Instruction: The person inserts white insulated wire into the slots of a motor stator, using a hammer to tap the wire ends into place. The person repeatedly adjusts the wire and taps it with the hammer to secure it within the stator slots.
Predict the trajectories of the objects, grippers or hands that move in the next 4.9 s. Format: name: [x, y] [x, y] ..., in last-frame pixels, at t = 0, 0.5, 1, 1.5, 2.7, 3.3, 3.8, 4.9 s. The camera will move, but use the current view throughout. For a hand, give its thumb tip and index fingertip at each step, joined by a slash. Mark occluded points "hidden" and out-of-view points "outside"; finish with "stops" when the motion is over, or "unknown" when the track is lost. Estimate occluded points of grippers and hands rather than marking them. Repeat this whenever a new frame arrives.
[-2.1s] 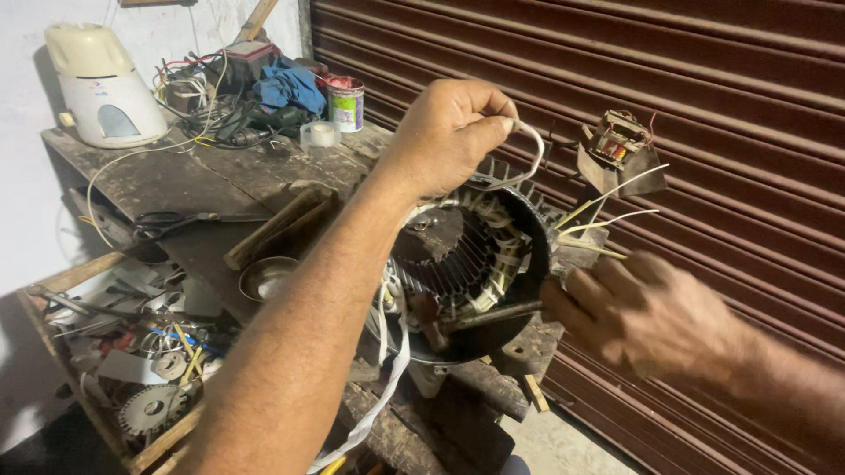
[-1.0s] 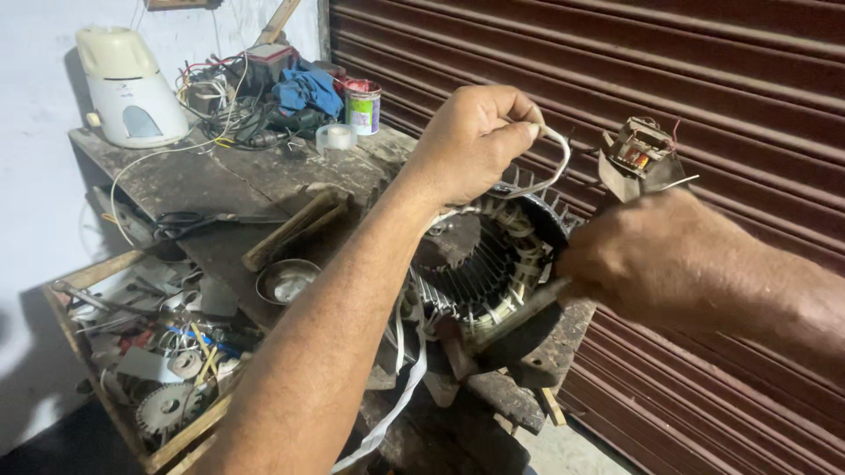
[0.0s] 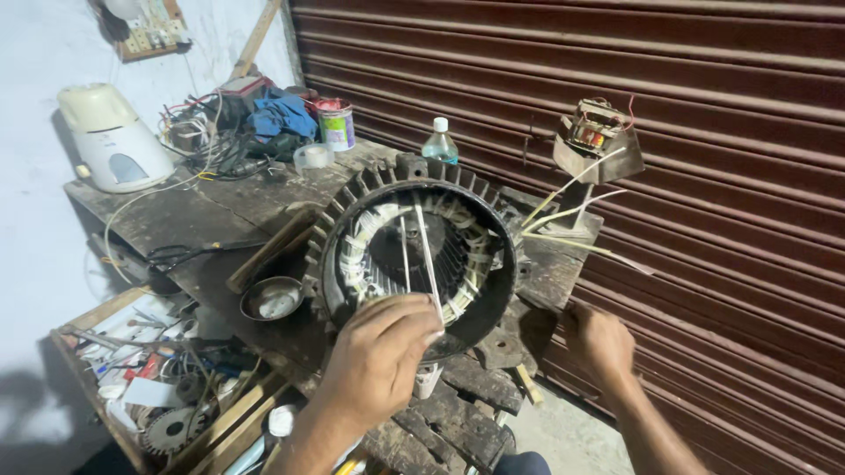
white binding tape strip: [432, 277] [374, 308] [384, 307] [424, 326] [426, 302] [426, 298] [417, 293] [418, 303]
left hand: [433, 329]/[440, 322] [364, 330]/[365, 312] [375, 325]/[380, 311] [385, 278]/[383, 262] [406, 279]/[392, 262] [398, 279]/[392, 273] [399, 285]/[399, 280] [397, 243]/[391, 239]
right hand: [567, 314]/[572, 313] [427, 297]/[412, 295] [391, 277]/[391, 286] [404, 293]/[399, 314] [408, 258]/[398, 257] [407, 259]/[398, 261] [407, 261]/[397, 262] [408, 253]/[392, 258]

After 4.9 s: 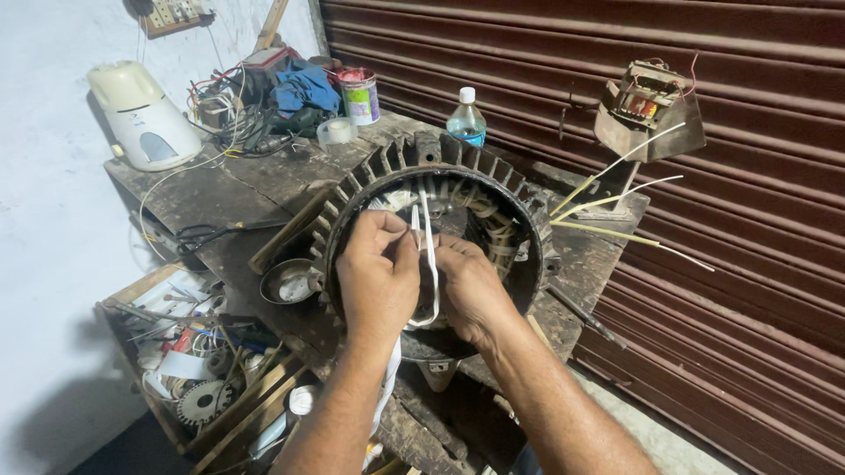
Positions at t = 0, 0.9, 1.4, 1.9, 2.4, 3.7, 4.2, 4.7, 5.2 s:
white binding tape strip: [433, 297] [430, 268] [434, 272] [411, 317] [417, 296] [414, 298] [413, 286] [417, 249] [457, 232]
left hand: [411, 231]/[404, 226] [414, 249]/[394, 217] [404, 250]/[403, 223] [411, 249]/[424, 236] [400, 244]/[416, 227] [403, 253]/[414, 234] [399, 242]/[411, 228] [406, 245]/[413, 230] [424, 231]/[416, 209]
right hand: [424, 241]/[407, 246] [428, 234]/[414, 233] [430, 223]/[411, 230] [436, 245]/[423, 242] [435, 213]/[437, 210] [438, 193]/[438, 208] [439, 227]/[439, 223] [450, 215]/[442, 217] [461, 257]/[465, 238]

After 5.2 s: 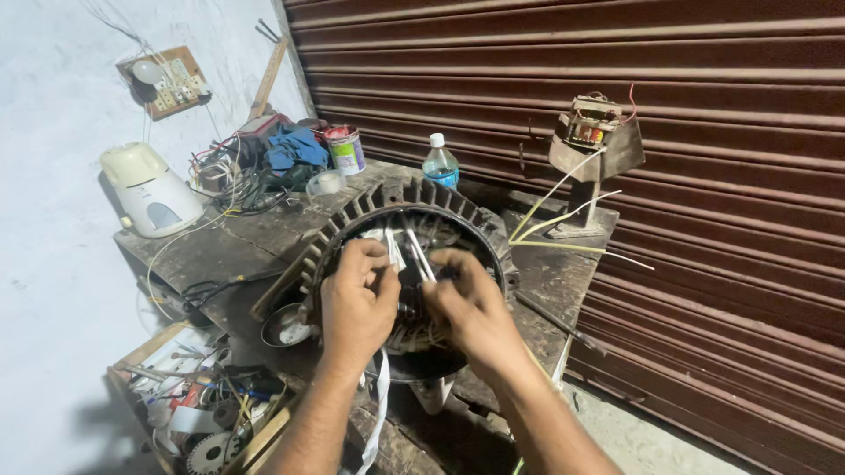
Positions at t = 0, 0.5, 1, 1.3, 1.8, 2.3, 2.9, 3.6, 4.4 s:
metal-handled mallet hammer: [553, 321] [553, 321] [553, 321] [553, 321] hidden hidden hidden [551, 299] [458, 239]
white binding tape strip: [422, 264] [437, 270] [453, 271] [470, 262] [408, 256] [377, 374] [445, 274] [451, 271] [456, 276]
left hand: [394, 265]/[384, 248] [412, 259]/[388, 228] [405, 259]/[372, 221] [428, 303]/[446, 291] [455, 304]/[459, 309] [472, 305]/[467, 304] [448, 309]/[451, 312] [445, 306]/[454, 305] [449, 306]/[457, 307]
right hand: [428, 285]/[431, 269] [450, 313]/[454, 312] [479, 314]/[467, 311] [489, 298]/[483, 291] [417, 252]/[417, 232] [401, 234]/[409, 225] [460, 225]/[463, 206] [561, 307]/[570, 303] [489, 221]/[515, 215]

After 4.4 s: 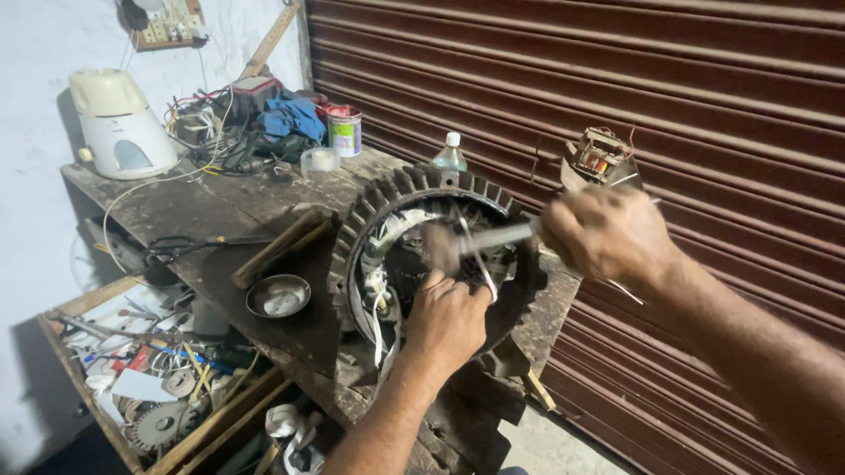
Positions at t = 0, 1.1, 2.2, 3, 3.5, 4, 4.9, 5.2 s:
metal-handled mallet hammer: [494, 237] [554, 314] [578, 331] stops
white binding tape strip: [486, 273] [487, 278] [408, 320] [412, 330] [410, 329] [412, 326] [427, 316] [423, 315]
left hand: [476, 301]/[482, 304] [491, 321]/[502, 311] [409, 323]/[428, 312] [438, 259]/[435, 246] [437, 261]/[434, 241] [430, 260]/[423, 241] [438, 267]/[424, 239] [434, 269]/[422, 238]
right hand: [536, 224]/[557, 222] [572, 319]/[573, 312] [439, 283]/[428, 281] [447, 283]/[430, 281] [450, 278]/[426, 275] [444, 282]/[426, 281] [442, 254]/[425, 254] [442, 255]/[426, 255]

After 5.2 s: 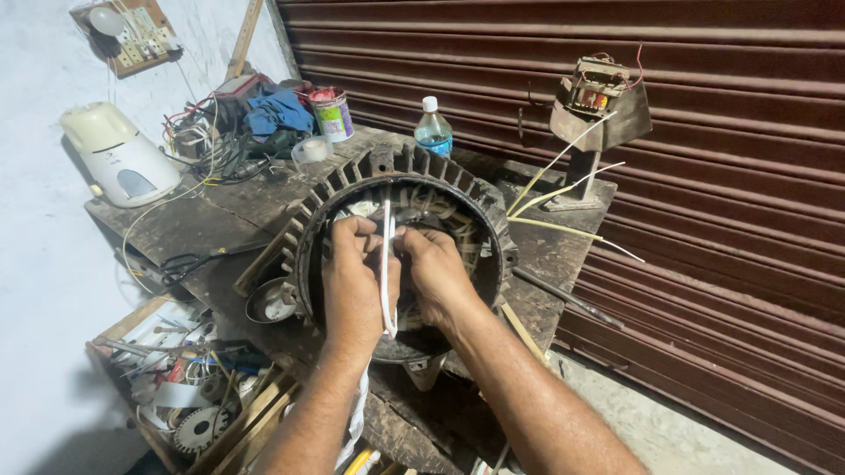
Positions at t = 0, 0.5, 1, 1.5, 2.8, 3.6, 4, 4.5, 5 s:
white binding tape strip: [387, 303] [405, 321] [411, 319] [399, 306] [393, 302] [388, 284] [384, 279] [381, 283] [448, 251]
left hand: [389, 254]/[369, 225] [380, 253]/[397, 228] [389, 256]/[404, 242] [388, 255]/[402, 228] [365, 250]/[376, 234] [371, 252]/[376, 236] [374, 247]/[376, 239] [371, 243]/[374, 239] [390, 237]/[388, 233]
right hand: [404, 236]/[387, 238] [407, 228]/[392, 240] [409, 233]/[391, 238] [415, 235]/[394, 234] [418, 209]/[412, 225] [395, 219]/[413, 218] [400, 234]/[417, 235] [400, 224]/[409, 217] [450, 281]/[444, 280]

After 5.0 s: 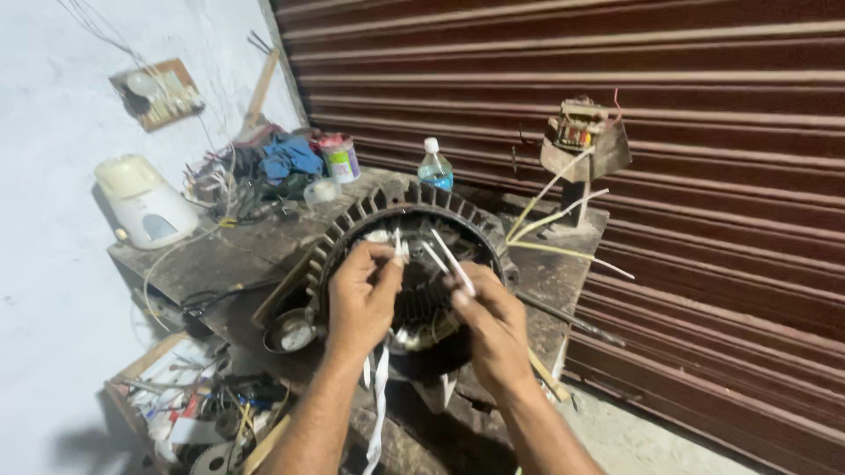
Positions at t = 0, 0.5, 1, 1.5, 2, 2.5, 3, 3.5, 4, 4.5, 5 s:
white binding tape strip: [454, 268] [468, 273] [484, 274] [476, 280] [501, 267] [387, 290] [390, 293] [395, 269] [399, 264] [391, 248] [393, 246]
left hand: [402, 258]/[400, 255] [430, 258]/[411, 227] [425, 230]/[405, 214] [427, 228]/[411, 220] [448, 268]/[456, 242] [358, 280]/[371, 272] [358, 279]/[369, 270] [370, 272]/[376, 265] [370, 268]/[382, 266] [386, 257]/[394, 264] [385, 257]/[395, 267]
right hand: [457, 294]/[452, 293] [487, 300]/[474, 318] [513, 309]/[503, 336] [505, 318]/[499, 349] [532, 294]/[527, 321] [426, 273]/[418, 258] [427, 232]/[420, 241] [412, 263]/[418, 259] [425, 237]/[417, 245] [427, 269]/[429, 270] [420, 257]/[438, 253]

